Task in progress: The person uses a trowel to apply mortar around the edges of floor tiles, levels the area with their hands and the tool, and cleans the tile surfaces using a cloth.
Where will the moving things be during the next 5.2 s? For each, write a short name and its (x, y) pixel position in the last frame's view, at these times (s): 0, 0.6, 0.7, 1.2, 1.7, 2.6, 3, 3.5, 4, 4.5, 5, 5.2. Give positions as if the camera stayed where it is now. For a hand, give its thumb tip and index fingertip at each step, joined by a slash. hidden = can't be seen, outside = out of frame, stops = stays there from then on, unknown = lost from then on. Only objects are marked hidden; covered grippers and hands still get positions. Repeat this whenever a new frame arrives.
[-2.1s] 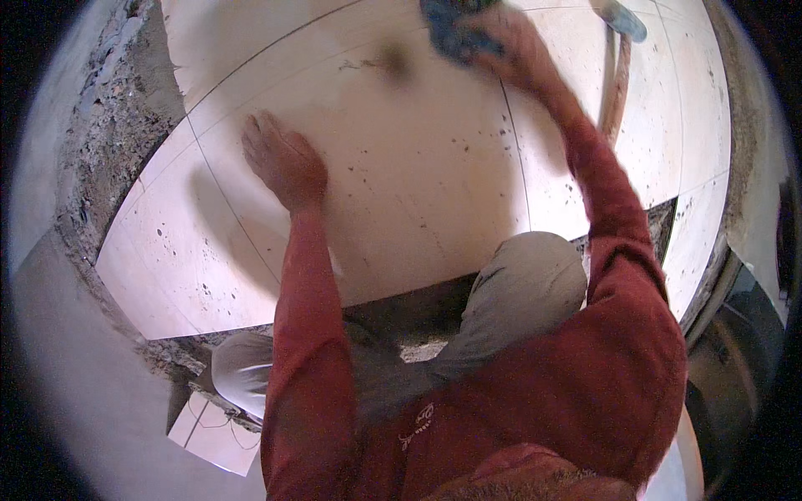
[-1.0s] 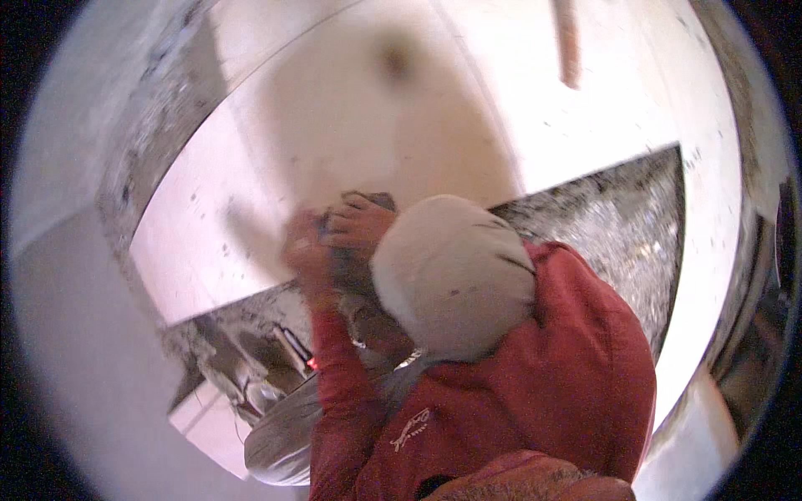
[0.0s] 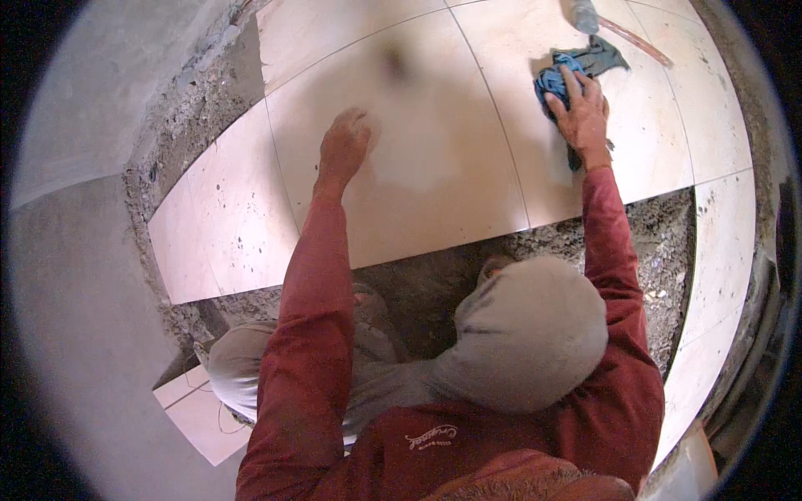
blue cloth: (570, 71) (514, 21) (507, 18) (510, 12) outside (475, 13) stops
rubber mallet with wooden handle: (612, 28) (612, 28) (612, 28) (612, 28) (612, 28) (612, 28) (615, 34) outside outside outside outside outside
left hand: (367, 126)/(362, 112) (367, 61)/(347, 45) (338, 62)/(319, 51) (459, 28)/(447, 8) outside outside stops
right hand: (551, 95)/(567, 68) (543, 81)/(555, 56) (544, 82)/(555, 55) (547, 86)/(557, 58) (545, 87)/(558, 61) (592, 48)/(591, 50) (641, 51)/(632, 33) outside outside outside outside (601, 7)/(614, 14)

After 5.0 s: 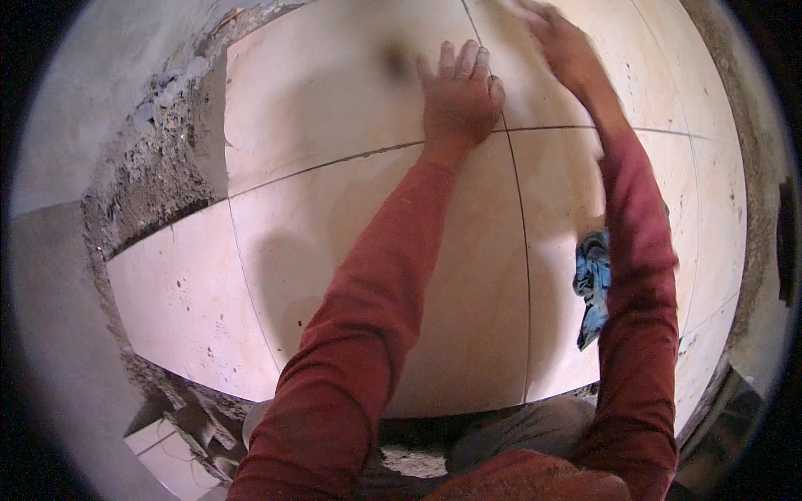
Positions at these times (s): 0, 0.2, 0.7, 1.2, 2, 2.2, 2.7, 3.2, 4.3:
blue cloth: (591, 278) (591, 278) (591, 278) (601, 264) outside (477, 6) (505, 110) (549, 8) (378, 87)
rubber mallet with wooden handle: (526, 9) (674, 115) (683, 198) (682, 210) stops
left hand: (496, 82)/(483, 53) (498, 80)/(484, 51) (441, 77)/(430, 49) (351, 101)/(333, 74) (350, 109)/(329, 81) (351, 109)/(331, 80) (349, 107)/(329, 79) (350, 108)/(330, 80) (341, 109)/(334, 86)
right hand: (522, 24)/(529, 6) (674, 164)/(679, 165) (667, 238)/(682, 234) (608, 274)/(638, 239) outside outside (533, 112)/(520, 85) (545, 13)/(574, 5) (404, 75)/(383, 60)

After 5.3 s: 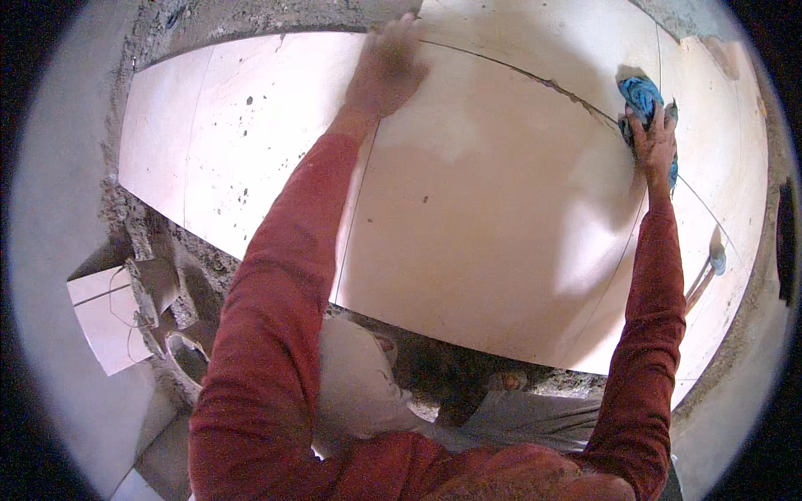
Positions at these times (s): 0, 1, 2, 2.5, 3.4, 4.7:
blue cloth: (643, 105) (669, 187) (615, 249) (623, 336) stops
mortar trowel with wooden handle: hidden hidden hidden (201, 367) (176, 376) (292, 147)
left hand: (429, 59)/(423, 25) (417, 63)/(418, 30) (411, 82)/(403, 54) (311, 314)/(296, 299) (190, 394)/(182, 388) (315, 233)/(311, 212)
right hand: (628, 112)/(656, 100) (673, 159)/(685, 160) (616, 248)/(620, 215) (637, 264)/(633, 251) (575, 204)/(568, 191) (289, 219)/(295, 208)

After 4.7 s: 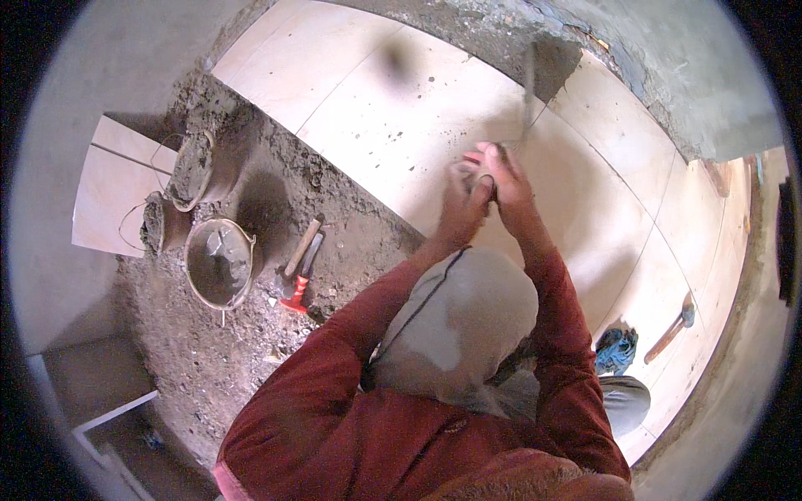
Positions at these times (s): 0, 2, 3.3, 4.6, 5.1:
mortar trowel with wooden handle: (523, 119) (586, 57) (567, 58) (570, 51) (550, 47)
right hand: (493, 154)/(480, 155) (610, 78)/(610, 74) (558, 59)/(553, 64) (550, 62)/(550, 68) (538, 61)/(537, 67)

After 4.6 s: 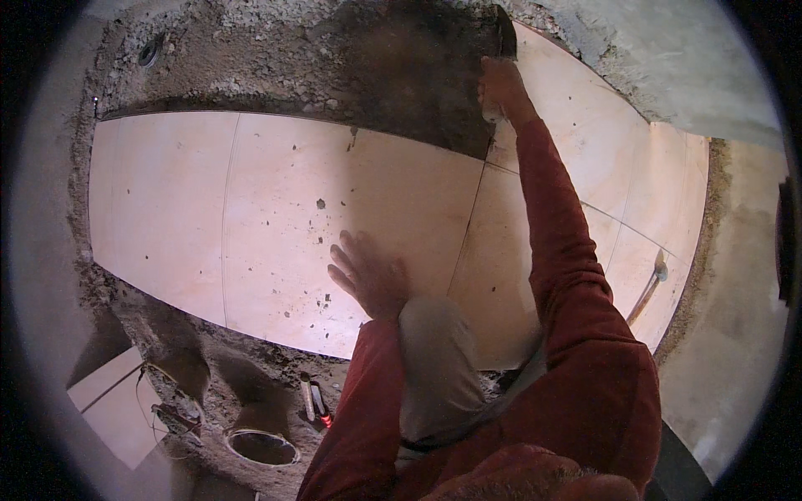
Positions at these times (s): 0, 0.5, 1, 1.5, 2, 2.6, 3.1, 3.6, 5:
mortar trowel with wooden handle: (504, 45) (467, 39) (492, 113) (510, 111) (532, 116) (511, 157) (498, 144) (469, 100) (404, 43)
right hand: (472, 64)/(473, 70) (451, 64)/(452, 71) (469, 126)/(472, 140) (506, 144)/(503, 146) (552, 149)/(559, 142) (525, 192)/(534, 194) (534, 190)/(543, 193) (445, 121)/(452, 122) (395, 53)/(400, 57)

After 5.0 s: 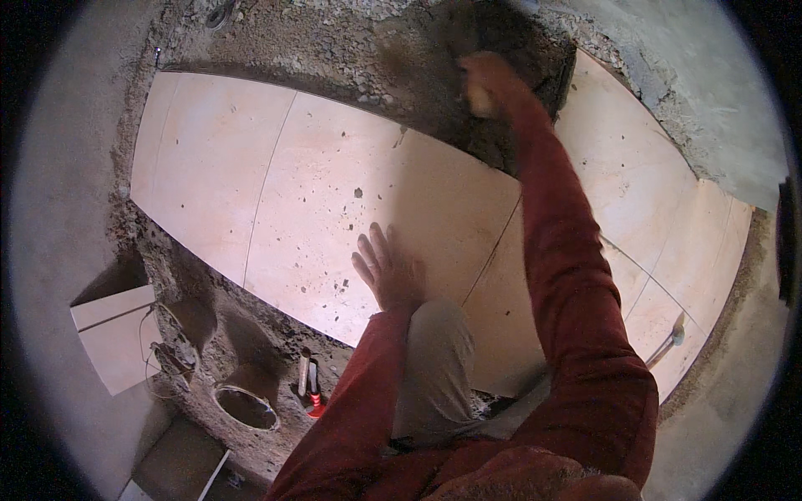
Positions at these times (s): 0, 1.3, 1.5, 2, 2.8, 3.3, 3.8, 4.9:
mortar trowel with wooden handle: (467, 53) (558, 147) (548, 142) (482, 114) (443, 107) (417, 103) (390, 64) (481, 101)
right hand: (457, 61)/(462, 65) (578, 183)/(587, 171) (557, 172)/(557, 156) (510, 128)/(509, 114) (377, 75)/(373, 65) (446, 109)/(452, 96) (426, 88)/(431, 69) (484, 115)/(485, 80)

